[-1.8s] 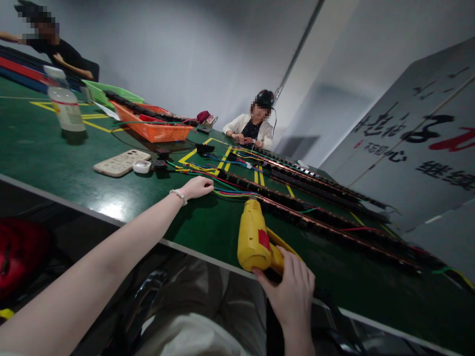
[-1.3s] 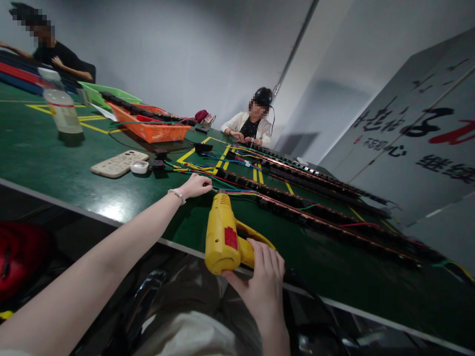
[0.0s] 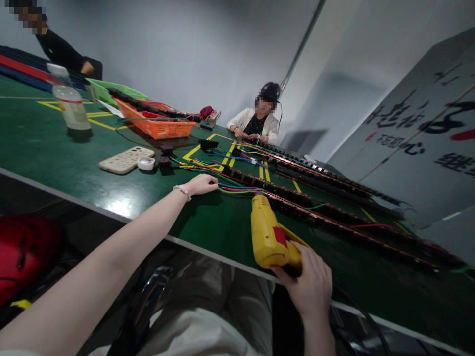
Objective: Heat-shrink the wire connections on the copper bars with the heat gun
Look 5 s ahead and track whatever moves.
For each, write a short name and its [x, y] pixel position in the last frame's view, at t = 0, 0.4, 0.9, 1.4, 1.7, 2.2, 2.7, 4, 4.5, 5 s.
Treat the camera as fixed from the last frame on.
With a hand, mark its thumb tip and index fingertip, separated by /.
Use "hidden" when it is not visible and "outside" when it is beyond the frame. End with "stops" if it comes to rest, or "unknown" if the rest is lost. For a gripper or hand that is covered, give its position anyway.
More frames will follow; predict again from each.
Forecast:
yellow heat gun: [272, 237] [262, 238] [223, 234] [220, 233] [242, 239] [268, 237] [250, 237] [254, 238] [269, 235] [252, 234]
left hand: [217, 186]/[213, 191] [217, 186]/[212, 191] [218, 177]/[209, 188] stops
right hand: [270, 264]/[292, 243] [257, 265]/[282, 245] [219, 266]/[246, 238] [218, 262]/[242, 235] [242, 268]/[264, 239] [268, 261]/[289, 243] [246, 266]/[271, 244] [254, 267]/[276, 242] [268, 261]/[290, 243] [247, 262]/[274, 242]

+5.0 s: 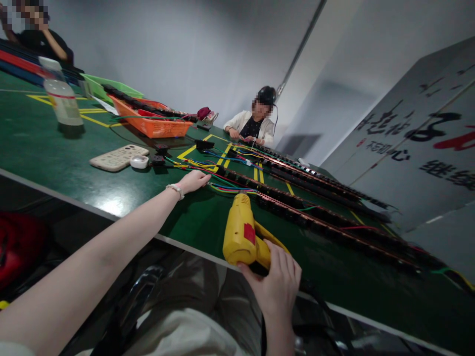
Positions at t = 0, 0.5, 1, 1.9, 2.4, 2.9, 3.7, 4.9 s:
yellow heat gun: [244, 234] [216, 233] [213, 233] [260, 237] [253, 235] [227, 232] [250, 234] [209, 225]
left hand: [212, 176]/[202, 187] [213, 175]/[203, 186] [213, 177]/[202, 188] [213, 184]/[212, 185] [219, 189]/[217, 189] [220, 182]/[220, 182] [218, 182]/[216, 184] [214, 184]/[212, 184]
right hand: [239, 261]/[266, 242] [210, 264]/[239, 237] [214, 262]/[237, 235] [256, 262]/[277, 243] [249, 260]/[273, 245] [227, 256]/[249, 238] [257, 252]/[270, 242] [205, 251]/[232, 233]

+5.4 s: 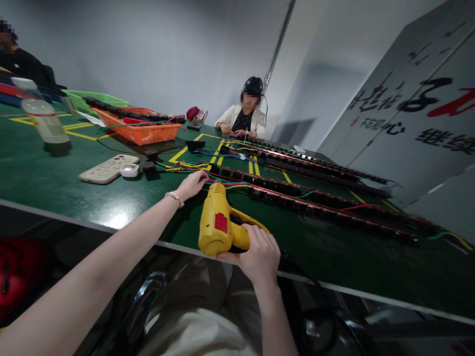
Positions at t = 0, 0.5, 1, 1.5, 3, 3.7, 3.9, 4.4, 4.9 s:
yellow heat gun: [219, 223] [242, 224] [246, 225] [240, 225] [243, 219] [219, 221] [208, 221] [215, 222] [242, 222]
right hand: [224, 243]/[242, 228] [242, 248]/[264, 231] [260, 247]/[271, 230] [265, 232]/[265, 243] [268, 225]/[268, 238] [246, 227]/[245, 238] [237, 225]/[236, 237] [247, 224]/[242, 233] [277, 229]/[269, 233]

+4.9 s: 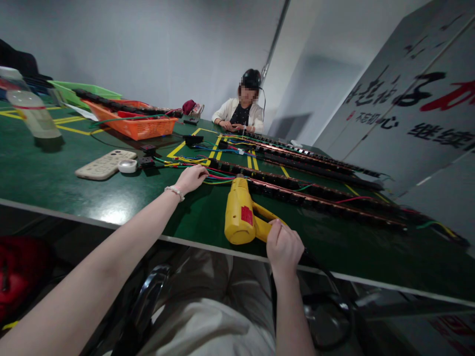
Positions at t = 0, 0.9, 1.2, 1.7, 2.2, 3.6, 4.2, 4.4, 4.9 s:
yellow heat gun: [243, 216] [212, 213] [204, 214] [222, 215] [245, 214] [210, 216] [238, 214] [239, 214] [219, 215]
right hand: [277, 221]/[269, 226] [238, 218]/[242, 228] [229, 219]/[232, 227] [246, 218]/[248, 227] [267, 221]/[269, 231] [236, 220]/[238, 229] [262, 222]/[263, 230] [262, 222]/[264, 230] [243, 221]/[246, 231]

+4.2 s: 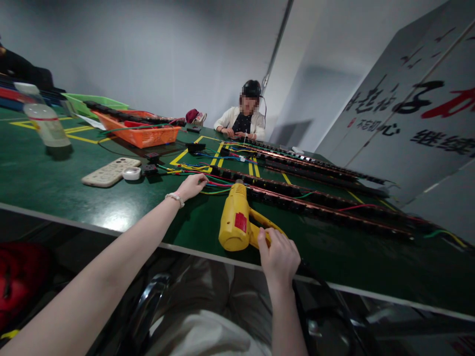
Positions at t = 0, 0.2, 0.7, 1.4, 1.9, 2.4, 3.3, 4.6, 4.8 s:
yellow heat gun: [238, 222] [239, 222] [219, 223] [204, 222] [218, 221] [236, 217] [204, 219] [231, 218] [221, 218]
right hand: [263, 230]/[264, 239] [263, 230]/[265, 239] [243, 229]/[247, 240] [219, 242]/[229, 229] [232, 242]/[241, 227] [249, 239]/[259, 227] [218, 240]/[230, 226] [242, 239]/[254, 227] [232, 241]/[244, 229]

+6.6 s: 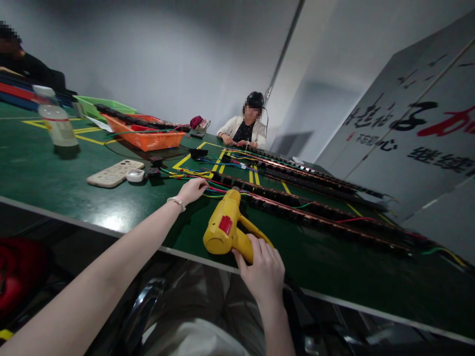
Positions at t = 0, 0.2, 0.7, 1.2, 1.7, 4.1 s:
yellow heat gun: [225, 225] [212, 225] [204, 226] [229, 226] [236, 225] [201, 223]
right hand: [236, 248]/[248, 237] [223, 248]/[235, 236] [218, 248]/[228, 234] [242, 247]/[252, 235] [246, 246]/[257, 235] unknown

